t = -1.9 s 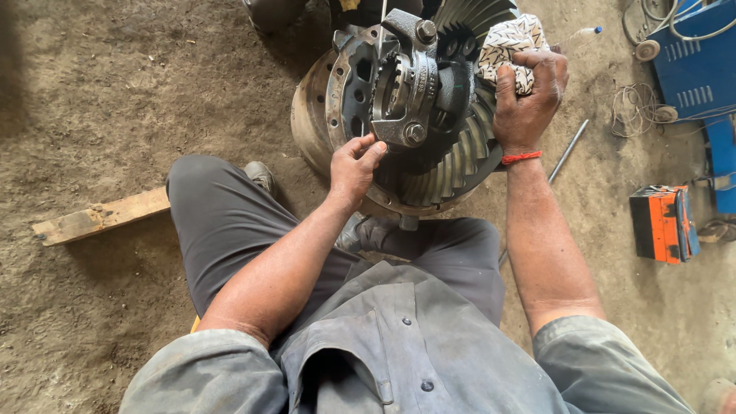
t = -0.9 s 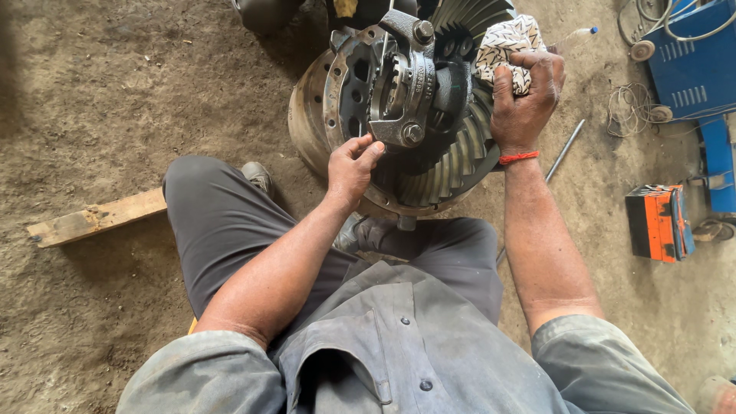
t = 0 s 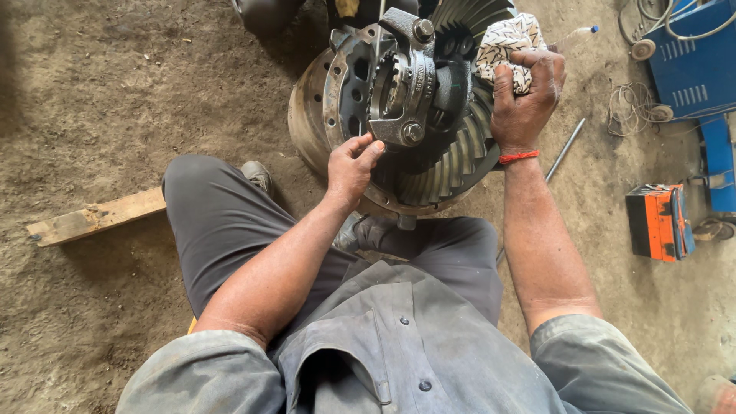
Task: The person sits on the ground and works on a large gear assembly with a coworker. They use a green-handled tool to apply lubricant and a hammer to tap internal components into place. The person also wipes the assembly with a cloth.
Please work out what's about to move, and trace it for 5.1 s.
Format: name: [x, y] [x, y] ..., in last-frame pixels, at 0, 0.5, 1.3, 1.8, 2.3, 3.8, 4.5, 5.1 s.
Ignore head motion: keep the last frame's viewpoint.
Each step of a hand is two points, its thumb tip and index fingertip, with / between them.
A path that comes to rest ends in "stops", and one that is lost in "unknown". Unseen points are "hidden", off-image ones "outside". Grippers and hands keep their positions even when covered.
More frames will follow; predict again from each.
white cloth with black pattern: [508, 48] [509, 48] [507, 49] [505, 51] [505, 52] [499, 31] [494, 34] [500, 43]
large steel ring gear: [454, 98] [455, 97] [453, 98] [451, 100] [451, 101] [456, 96] [466, 96] [473, 54]
left hand: [381, 144]/[374, 135] [383, 144]/[376, 134] [381, 145]/[374, 135] [379, 146]/[372, 137] [380, 147]/[374, 139] [375, 143]/[372, 138] [386, 126]/[384, 116] [397, 142]/[395, 135]
right hand: [500, 68]/[513, 64] [502, 66]/[515, 63] [500, 67]/[512, 64] [497, 69]/[508, 66] [496, 71]/[509, 67] [499, 36]/[512, 26] [483, 33]/[497, 26] [487, 39]/[499, 33]

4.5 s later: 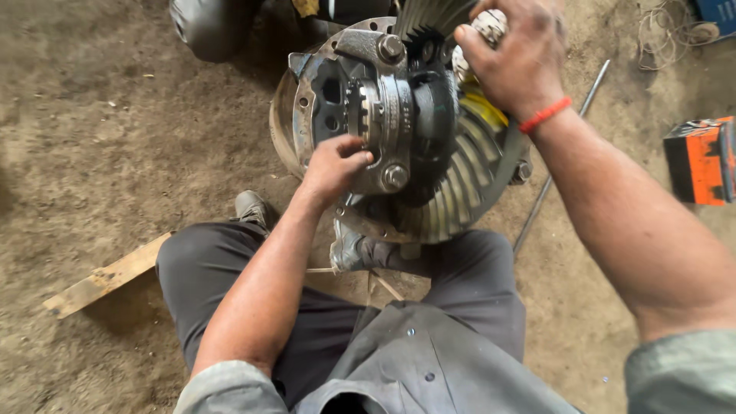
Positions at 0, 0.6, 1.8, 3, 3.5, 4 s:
white cloth with black pattern: [481, 37] [487, 59] [511, 61] [497, 27] [484, 22] [487, 20]
large steel ring gear: [454, 117] [454, 79] [467, 102] [459, 106] stops
left hand: [368, 156]/[365, 141] [381, 180]/[381, 160] [362, 129]/[353, 81] [311, 99]/[363, 100] [358, 187]/[351, 181] [399, 207]/[391, 206]
right hand: [467, 37]/[483, 25] [470, 55]/[484, 47] [511, 57]/[518, 52] [496, 17]/[502, 13] [479, 7]/outside [481, 5]/outside

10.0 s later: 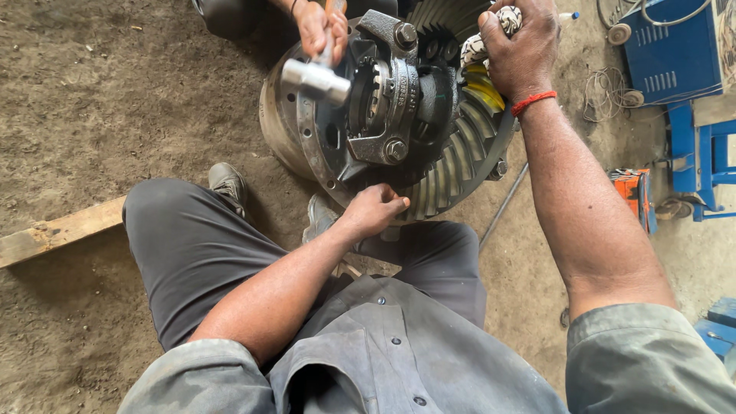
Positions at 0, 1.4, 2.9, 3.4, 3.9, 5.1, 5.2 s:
white cloth with black pattern: [492, 33] [493, 33] [527, 43] [523, 52] [517, 59] [479, 34] [479, 36]
large steel ring gear: [455, 105] [457, 103] [468, 83] [470, 86] [469, 95] [450, 112] [448, 112]
left hand: [406, 201]/[393, 203] [406, 202]/[393, 205] [405, 192]/[382, 172] [385, 190]/[378, 154] [380, 187]/[375, 162] [340, 132]/[330, 123] [345, 136]/[338, 129]
right hand: [489, 21]/[496, 17] [488, 22]/[497, 17] [525, 29]/[534, 29] [516, 36]/[534, 40] [520, 53]/[527, 51] [476, 22]/[486, 17] [474, 24]/[483, 22]

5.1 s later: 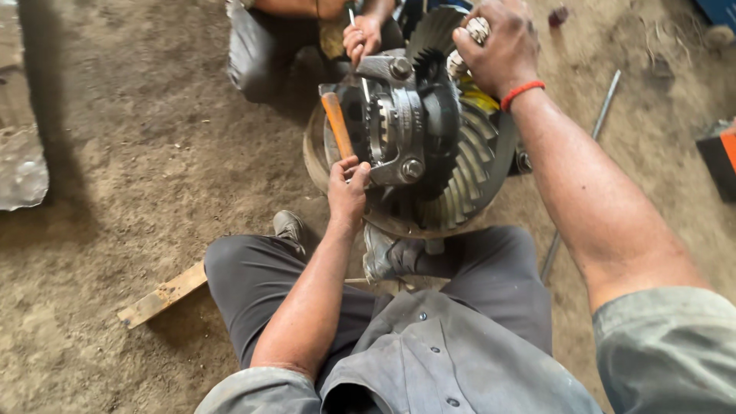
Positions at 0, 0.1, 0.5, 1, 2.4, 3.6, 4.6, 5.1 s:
hammer with orange wooden handle: [340, 133] [340, 133] [340, 133] [340, 136] [343, 142] [342, 139] [321, 172] [327, 186]
left hand: [366, 163]/[357, 157] [372, 165]/[366, 160] [377, 169]/[373, 168] [345, 122]/[347, 117] [350, 161]/[351, 162] [369, 168]/[369, 175] [338, 158]/[319, 155] [337, 177]/[337, 180]
right hand: [461, 35]/[470, 28] [460, 37]/[469, 32] [460, 35]/[468, 30] [458, 34]/[468, 30] [456, 28]/[472, 22] [464, 30]/[479, 29] [472, 29]/[481, 21] [473, 26]/[489, 16]

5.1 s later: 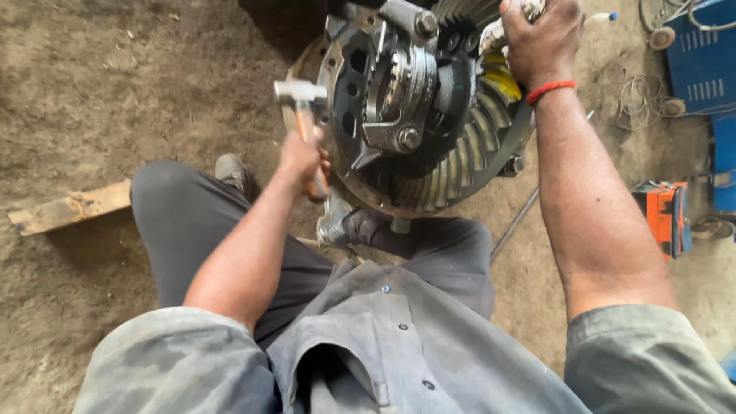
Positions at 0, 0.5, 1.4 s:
hammer with orange wooden handle: [307, 132] [334, 123] [345, 115]
white cloth with black pattern: [511, 21] [507, 25] [496, 31]
left hand: [320, 127]/[318, 131] [339, 136]/[327, 122] [349, 134]/[343, 117]
right hand: [511, 6]/[529, 2] [509, 5]/[526, 3] [497, 9]/[521, 18]

